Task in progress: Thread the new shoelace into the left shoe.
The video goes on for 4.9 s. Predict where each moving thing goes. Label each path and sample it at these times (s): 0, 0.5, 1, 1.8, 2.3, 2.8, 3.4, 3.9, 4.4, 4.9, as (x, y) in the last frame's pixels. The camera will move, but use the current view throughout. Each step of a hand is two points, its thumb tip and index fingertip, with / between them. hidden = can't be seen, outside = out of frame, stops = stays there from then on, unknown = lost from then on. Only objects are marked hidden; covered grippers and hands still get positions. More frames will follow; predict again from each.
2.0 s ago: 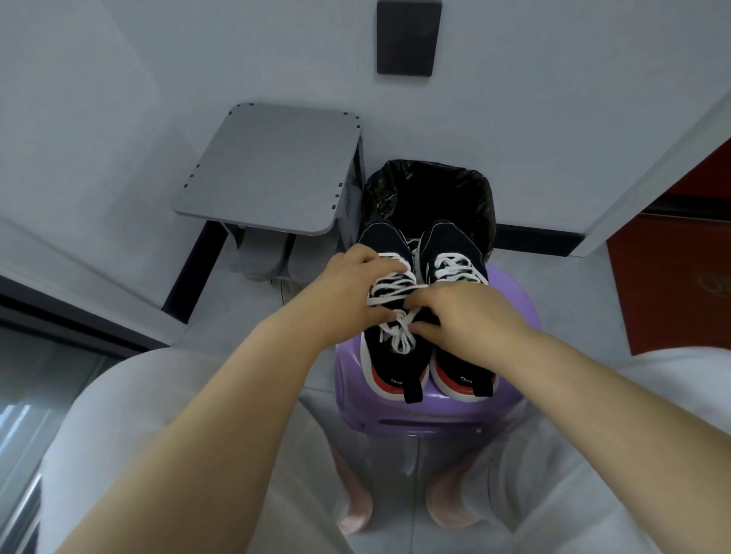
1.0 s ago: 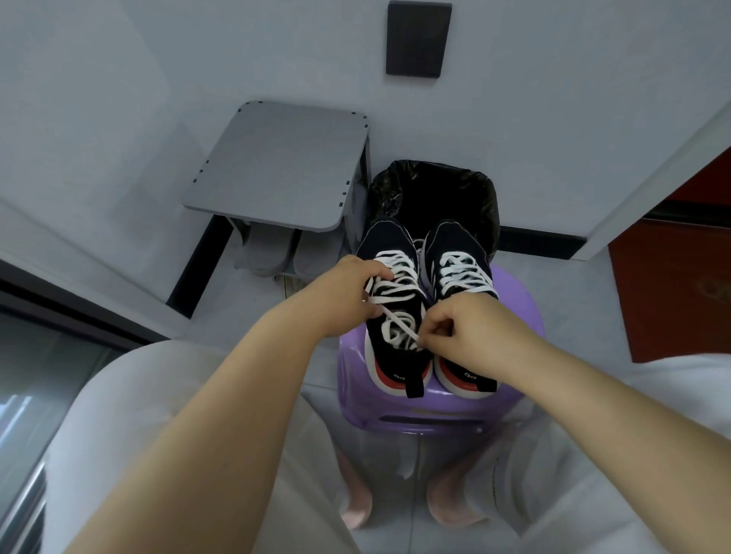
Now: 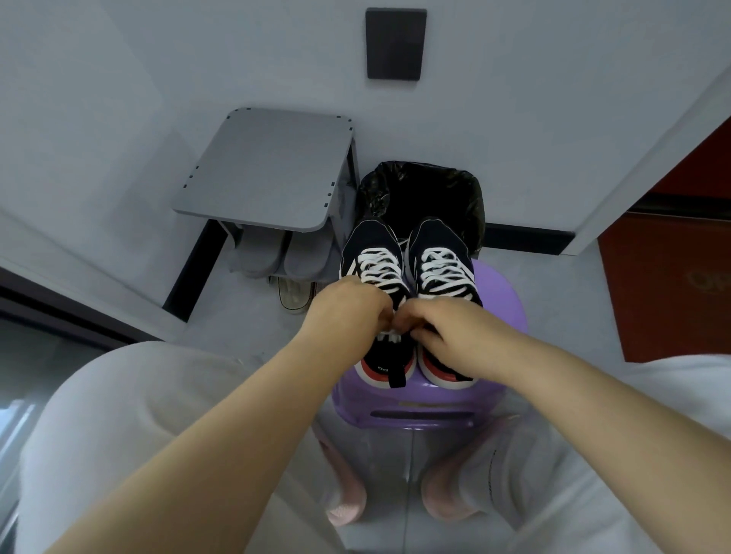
left hand: (384, 314)/(392, 311) (421, 248)/(426, 244) (424, 249)/(424, 248) (439, 258)/(423, 262) (436, 256)/(424, 251) (425, 261)/(412, 268) (442, 269)/(429, 263) (437, 269)/(427, 260) (434, 287)/(410, 283) (446, 306)/(453, 266)
right hand: (414, 327)/(388, 326) (460, 254)/(454, 254) (447, 253)/(449, 256) (444, 265)/(443, 267) (448, 267)/(452, 264) (447, 267)/(447, 271) (446, 280)/(445, 280) (460, 276)/(461, 274) (462, 283)/(469, 286) (464, 298)/(457, 298)

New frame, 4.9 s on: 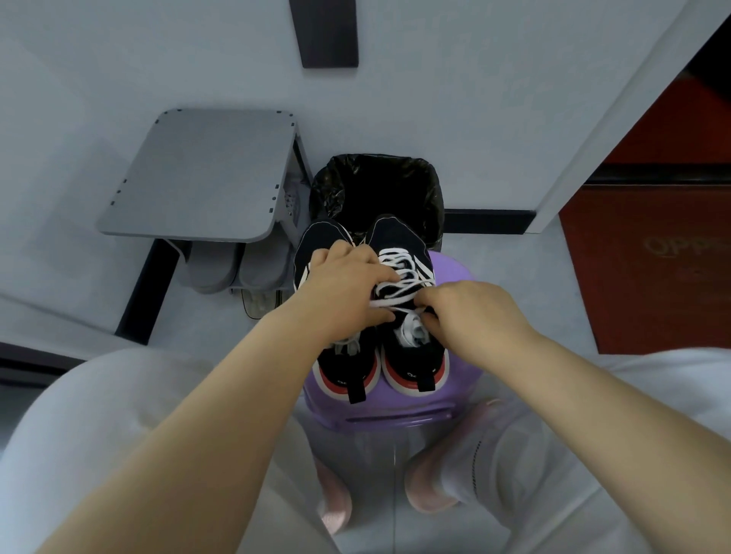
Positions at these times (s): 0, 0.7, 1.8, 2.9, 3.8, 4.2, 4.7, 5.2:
black sneaker with white laces: (339, 313) (339, 313) (339, 313) (339, 313) (339, 313) (330, 312) (322, 307) (115, 151)
black sneaker with white laces: (408, 304) (407, 304) (405, 305) (406, 304) (407, 306) (404, 310) (405, 300) (272, 163)
left hand: (402, 308)/(407, 265) (398, 307)/(402, 266) (395, 303)/(401, 265) (417, 309)/(414, 268) (398, 303)/(401, 278) (383, 350)/(321, 264) (352, 343)/(307, 306) (120, 181)/(80, 144)
right hand: (420, 298)/(415, 297) (392, 314)/(393, 319) (394, 321)/(398, 328) (405, 330)/(415, 315) (438, 347)/(395, 351) (447, 352)/(414, 308) (388, 344)/(419, 308) (260, 203)/(307, 165)

